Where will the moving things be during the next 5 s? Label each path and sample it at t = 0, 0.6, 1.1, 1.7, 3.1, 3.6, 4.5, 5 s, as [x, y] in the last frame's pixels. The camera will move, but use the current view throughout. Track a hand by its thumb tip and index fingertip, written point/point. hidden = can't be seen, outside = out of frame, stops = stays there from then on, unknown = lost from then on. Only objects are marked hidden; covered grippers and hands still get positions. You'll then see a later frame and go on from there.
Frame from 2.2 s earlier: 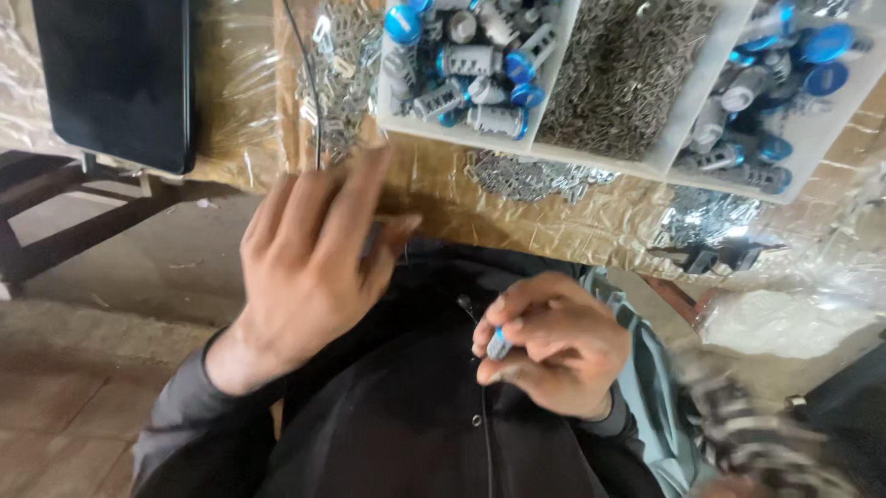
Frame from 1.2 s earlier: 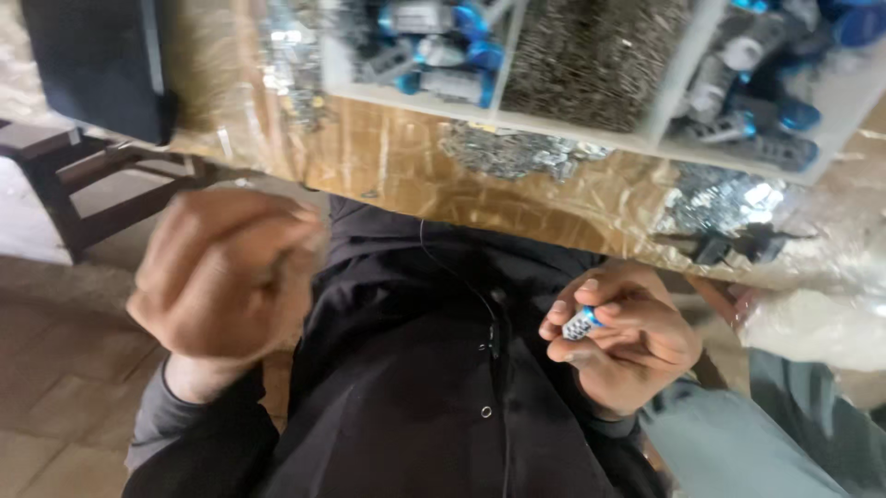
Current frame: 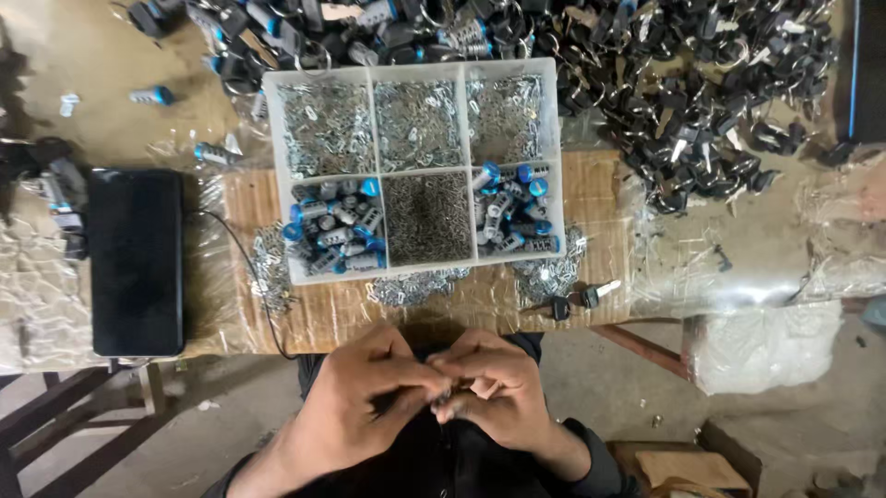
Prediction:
grey lock cylinder with blue cap: [443, 396] [525, 377] [509, 406] [488, 379] [476, 395] [405, 378] [408, 387] [380, 374]
left hand: [425, 400]/[434, 383] [424, 359]/[442, 323] [426, 357]/[442, 342] [468, 403]/[478, 384] [460, 398]/[452, 387] [356, 381]/[355, 354] [272, 301]/[271, 274] [278, 291]/[278, 270]
right hand: [446, 399]/[440, 365] [514, 399]/[533, 352] [500, 426]/[514, 378] [485, 411]/[490, 372] [479, 422]/[481, 382] [409, 404]/[404, 365] [416, 407]/[408, 364] [393, 393]/[384, 356]

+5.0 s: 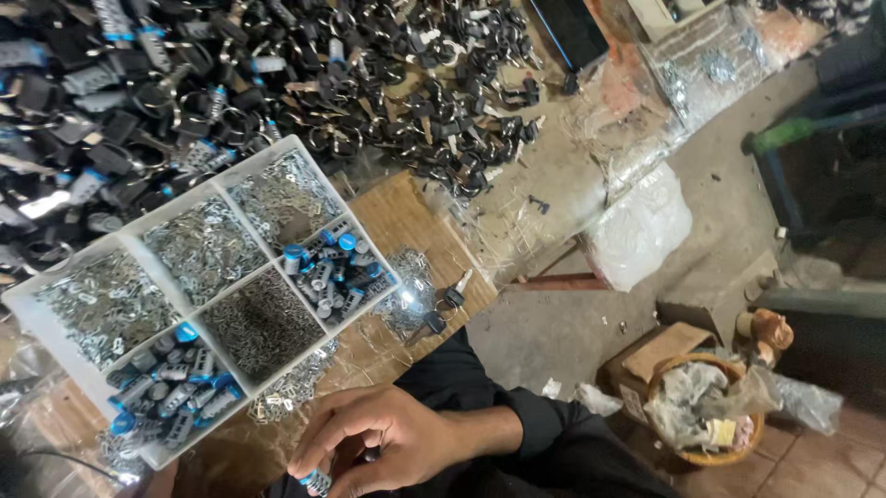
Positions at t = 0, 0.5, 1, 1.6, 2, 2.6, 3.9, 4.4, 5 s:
grey lock cylinder with blue cap: [316, 481] [334, 469] [377, 441] [361, 423] [376, 401] [403, 399] [385, 435] [376, 432] [382, 457]
left hand: [197, 455]/[187, 434] [202, 464]/[194, 448] [219, 466]/[206, 443] [249, 482]/[234, 463] [242, 489]/[229, 490] [307, 417]/[303, 403] [308, 492]/[299, 476] [371, 457]/[355, 454] [285, 451]/[230, 425]
right hand: [338, 490]/[310, 463] [354, 489]/[325, 454] [388, 464]/[366, 426] [373, 447]/[351, 406] [388, 426]/[368, 382] [413, 424]/[395, 374] [402, 462]/[373, 417] [398, 453]/[381, 411] [400, 477]/[371, 434]

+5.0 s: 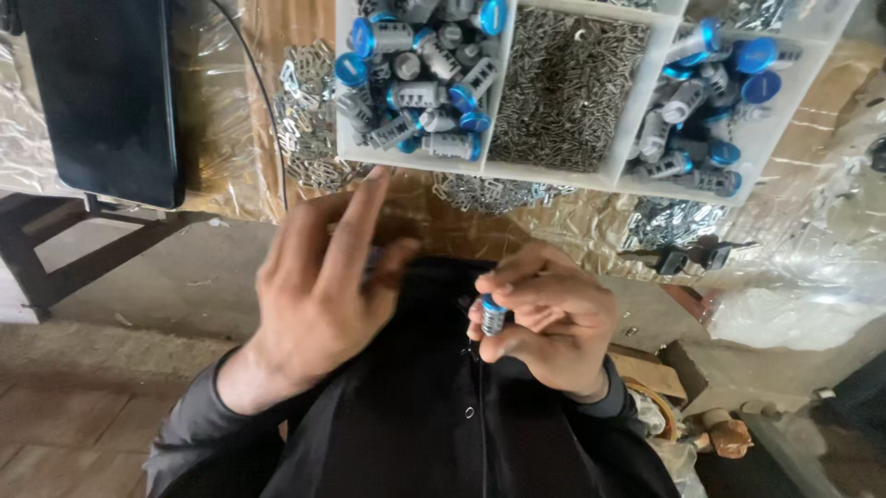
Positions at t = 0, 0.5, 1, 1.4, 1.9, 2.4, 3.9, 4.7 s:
grey lock cylinder with blue cap: [493, 315] [502, 294] [488, 282] [749, 284] [733, 215] [516, 210] hidden hidden
pair of black-headed keys on a ring: [695, 257] [695, 257] [695, 257] [688, 234] [572, 224] [405, 278] hidden hidden
left hand: [412, 224]/[399, 160] [398, 255]/[399, 241] [474, 313]/[494, 291] [620, 261]/[647, 236] [586, 269]/[605, 196] [425, 253]/[432, 216] [470, 141]/[516, 90] [508, 105]/[520, 83]
right hand: [493, 345]/[502, 290] [494, 322]/[503, 270] [483, 294]/[493, 256] [753, 305]/[772, 279] [735, 213]/[759, 181] [541, 214]/[541, 182] [653, 110]/[666, 42] [692, 113]/[709, 63]

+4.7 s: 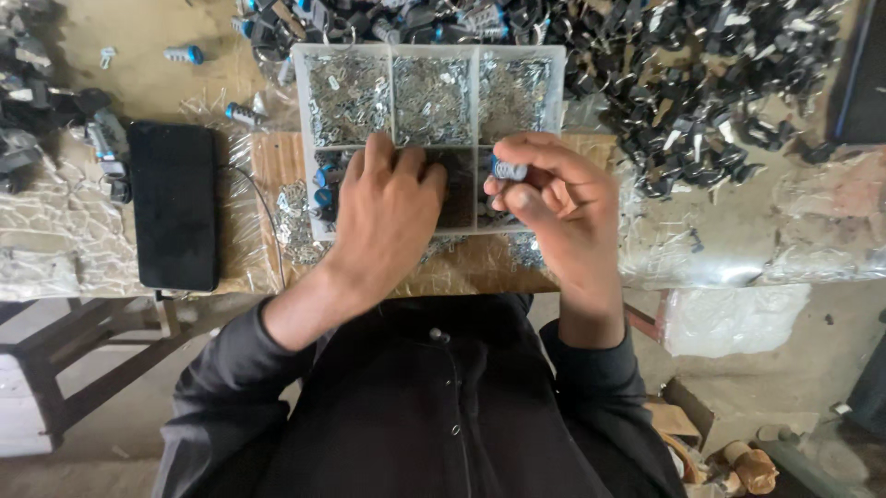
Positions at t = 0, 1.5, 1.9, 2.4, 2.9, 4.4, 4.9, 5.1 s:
grey lock cylinder with blue cap: [508, 170] [479, 202] [491, 194] [505, 184] [488, 201] [476, 199] [491, 189] [482, 193]
left hand: [420, 196]/[424, 182] [458, 189]/[457, 171] [462, 199]/[445, 196] [455, 201]/[450, 187] [461, 192]/[453, 179] [458, 195]/[445, 185] [445, 188]/[448, 174] [454, 189]/[454, 174]
right hand: [511, 185]/[504, 161] [472, 214]/[497, 188] [478, 207]/[491, 195] [492, 207]/[524, 171] [475, 223]/[505, 194] [470, 214]/[491, 186] [476, 210]/[504, 174] [471, 212]/[497, 182]

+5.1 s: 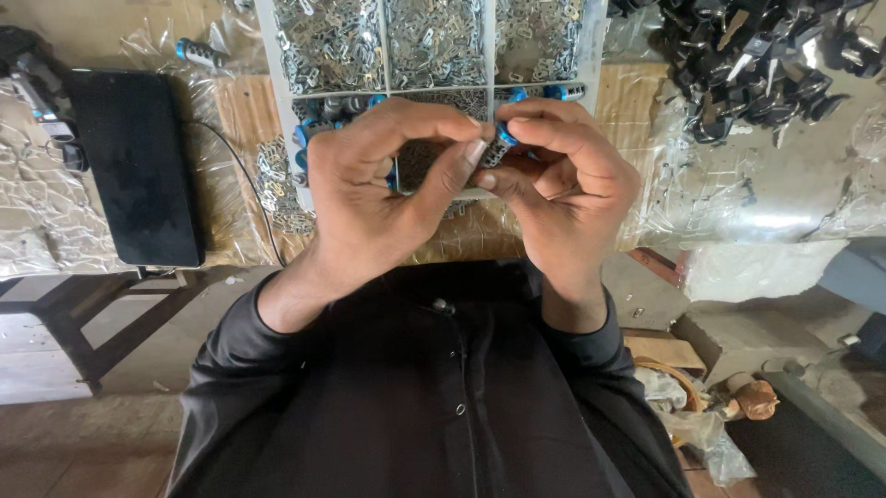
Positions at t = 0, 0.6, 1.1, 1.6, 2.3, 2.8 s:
grey lock cylinder with blue cap: [498, 145] [504, 138] [491, 152] [480, 165] [497, 153] [495, 162]
left hand: [464, 144]/[464, 127] [442, 143]/[455, 124] [466, 150]/[455, 137] [471, 165]/[456, 144] [477, 154]/[450, 134] [476, 157]/[443, 145]
right hand: [485, 168]/[516, 133] [490, 165]/[522, 125] [479, 171]/[507, 143] [477, 183]/[496, 154] [478, 174]/[513, 145] [474, 172]/[506, 151]

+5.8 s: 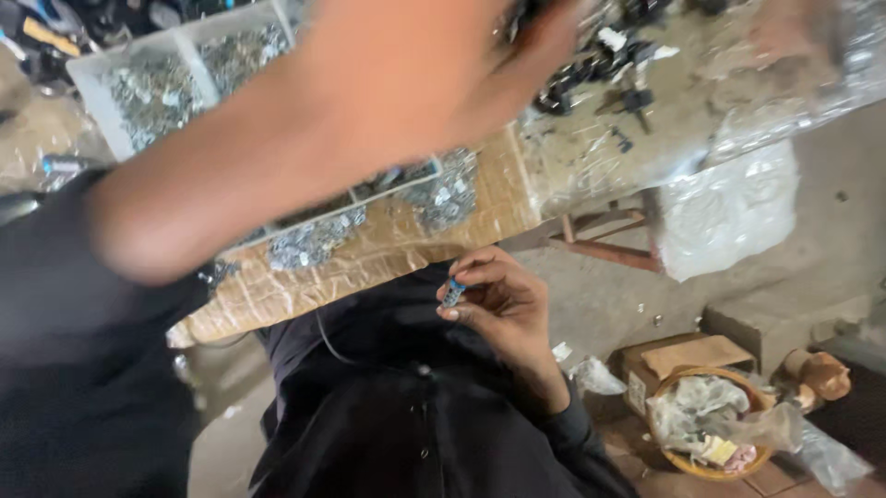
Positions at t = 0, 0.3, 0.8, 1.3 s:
grey lock cylinder with blue cap: [453, 292] [487, 276] [536, 212] [489, 294]
pair of black-headed keys on a ring: hidden [259, 355] [474, 201] [474, 201]
left hand: [483, 75]/[505, 52] [305, 339]/[310, 313] [390, 285]/[393, 274] [352, 311]/[352, 292]
right hand: [450, 312]/[462, 283] [488, 294]/[504, 262] [520, 236]/[556, 194] [481, 320]/[494, 274]

